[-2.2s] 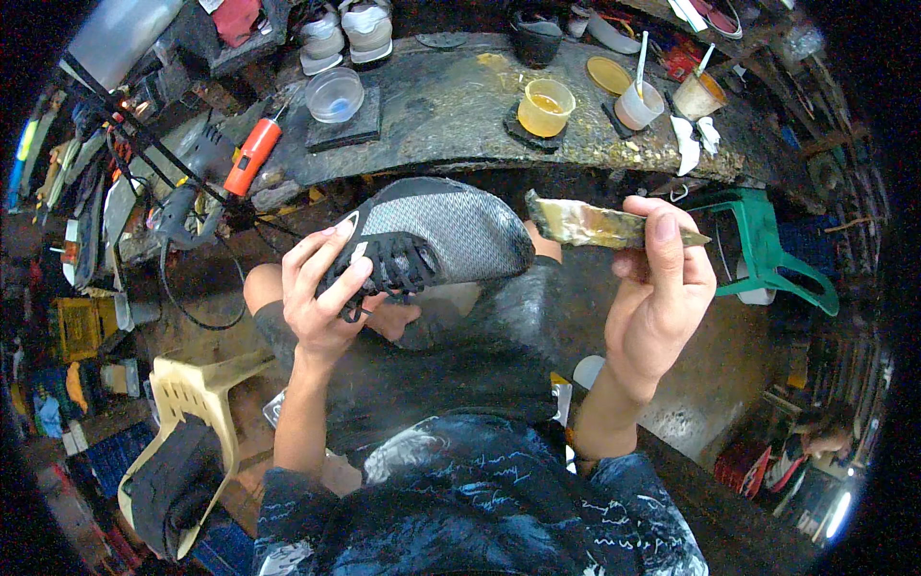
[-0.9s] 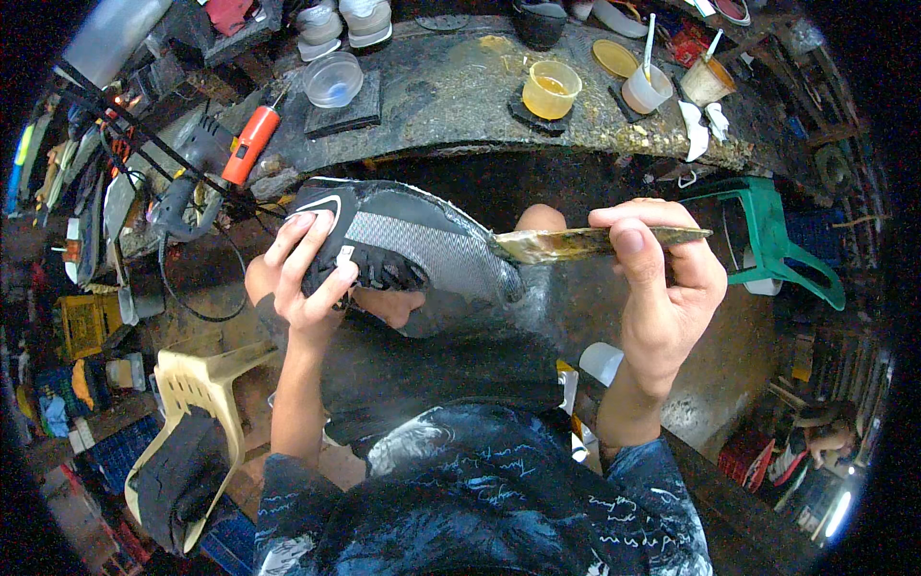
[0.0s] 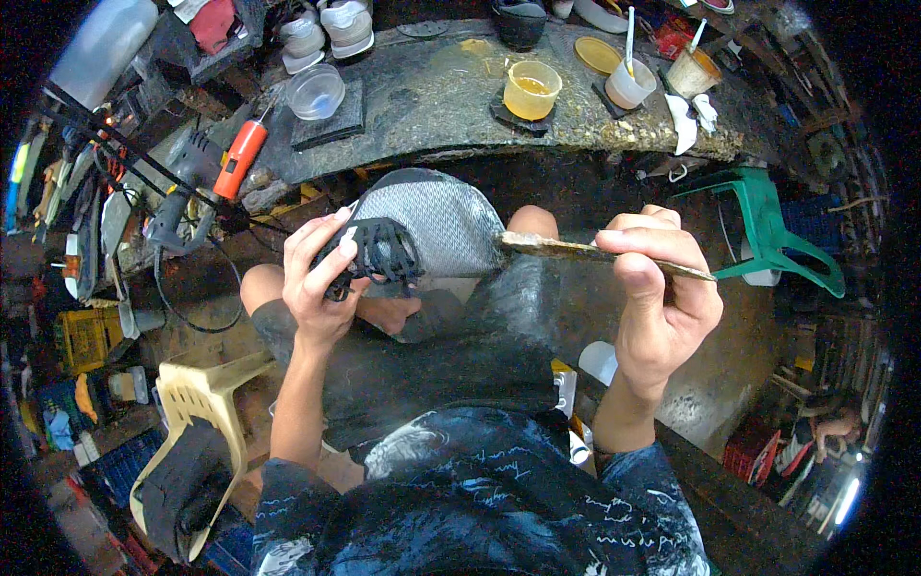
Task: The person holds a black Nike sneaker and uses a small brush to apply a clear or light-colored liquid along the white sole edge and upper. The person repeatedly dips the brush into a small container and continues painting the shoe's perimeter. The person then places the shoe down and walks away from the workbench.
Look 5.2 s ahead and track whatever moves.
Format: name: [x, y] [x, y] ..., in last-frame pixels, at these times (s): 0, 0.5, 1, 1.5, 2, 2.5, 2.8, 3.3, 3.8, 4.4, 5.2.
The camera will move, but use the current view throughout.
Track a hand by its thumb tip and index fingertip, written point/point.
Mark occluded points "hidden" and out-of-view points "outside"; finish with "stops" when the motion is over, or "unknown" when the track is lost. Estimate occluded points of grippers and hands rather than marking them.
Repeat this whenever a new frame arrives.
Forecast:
black and grey Nike sneaker: [417, 230] [407, 215] [409, 239] [410, 260] [403, 225] outside outside outside stops
small flat glue-stained brush: [597, 253] [583, 264] [539, 209] [519, 209] [572, 207] [596, 243] [608, 255] [593, 225] [626, 185] [649, 152] [655, 165]
left hand: [376, 270]/[350, 242] [386, 268]/[345, 234] [371, 256]/[358, 232] [350, 252]/[368, 239] [349, 254]/[355, 205] outside outside unknown
right hand: [607, 260]/[612, 237] [615, 257]/[603, 240] [586, 194]/[557, 187] [563, 193]/[540, 188] [613, 202]/[591, 199] [629, 240]/[610, 238] [636, 252]/[620, 250] [626, 232]/[606, 225] [660, 203]/[643, 185] [648, 155]/[654, 148] [662, 164]/[656, 164]

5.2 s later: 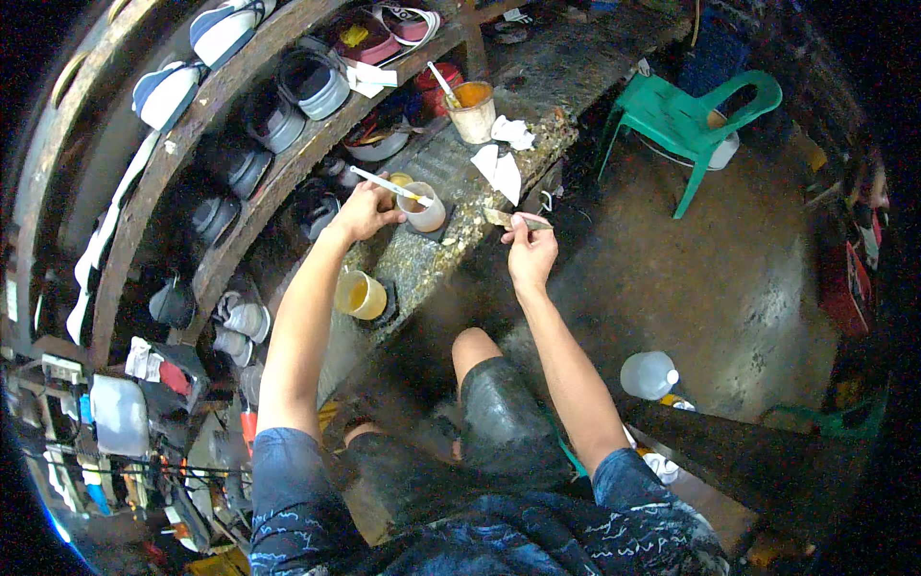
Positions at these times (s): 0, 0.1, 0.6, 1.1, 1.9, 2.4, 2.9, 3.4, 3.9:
small flat glue-stained brush: [515, 220] [523, 230] [509, 216] [507, 219] [529, 223] [514, 221] [452, 159] hidden hidden
round yellow plastic lid: [399, 186] [399, 186] [374, 206] [345, 298] [372, 282] [363, 292] stops
left hand: [401, 215]/[388, 207] [400, 217]/[389, 209] [382, 230]/[363, 213] [366, 318]/[340, 274] [398, 308]/[370, 269] [394, 318]/[348, 279] [432, 411]/[431, 402] [446, 409]/[457, 411] [472, 398]/[470, 397]
right hand: [518, 215]/[516, 217] [525, 222]/[523, 223] [506, 226]/[507, 215] [515, 244]/[508, 232] [532, 225]/[535, 227] [526, 216]/[525, 219] [446, 173]/[457, 165] [479, 381]/[479, 341] [450, 385]/[459, 342]

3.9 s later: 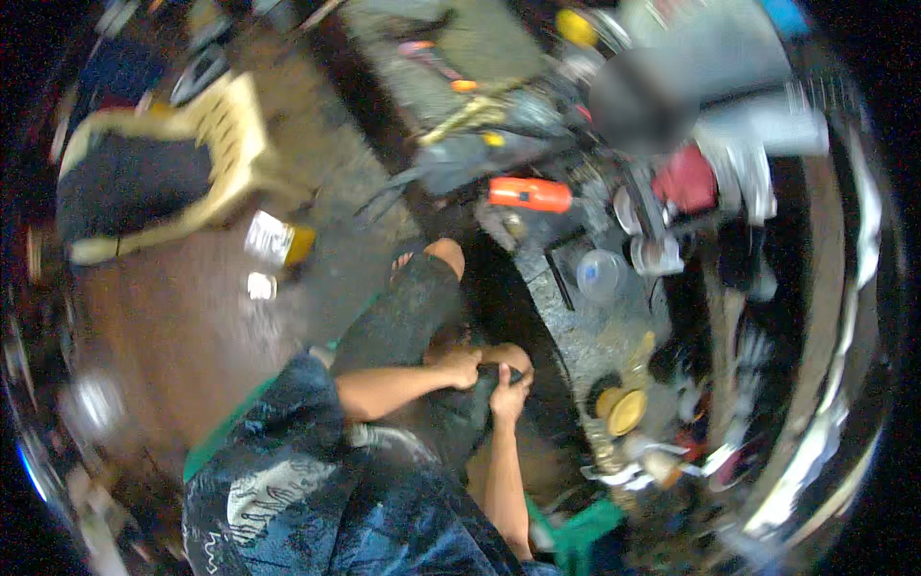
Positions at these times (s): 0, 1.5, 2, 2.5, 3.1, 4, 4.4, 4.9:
left hand: [481, 371]/[478, 359] [278, 363]/[282, 361] [216, 363]/[231, 355] [203, 404]/[202, 396] [194, 508]/[202, 502] [92, 473]/[95, 471] [76, 452]/[81, 451] [77, 463]/[80, 461]
right hand: [503, 365]/[532, 370] [308, 204]/[318, 202] [195, 266]/[205, 274] [99, 325]/[105, 326] [94, 328]/[95, 321] [56, 337]/[57, 335] [46, 400]/[46, 395] [47, 441]/[48, 437]

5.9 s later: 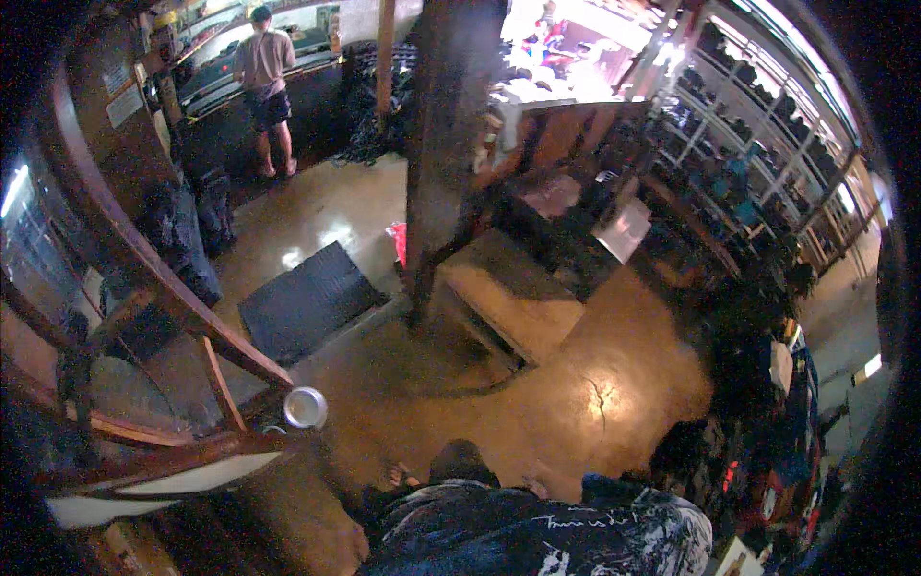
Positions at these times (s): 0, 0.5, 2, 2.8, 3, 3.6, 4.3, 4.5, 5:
left hand: [349, 499]/[353, 500] [265, 294]/[274, 306] [408, 136]/[403, 137] [533, 43]/[535, 42] unknown
right hand: [524, 468]/[533, 471] [436, 301]/[444, 308] [459, 93]/[458, 94] [547, 113]/[548, 117] [568, 90]/[567, 91] [576, 124]/[574, 123] [613, 94]/[613, 95] [602, 108]/[601, 109] [626, 98]/[626, 99]

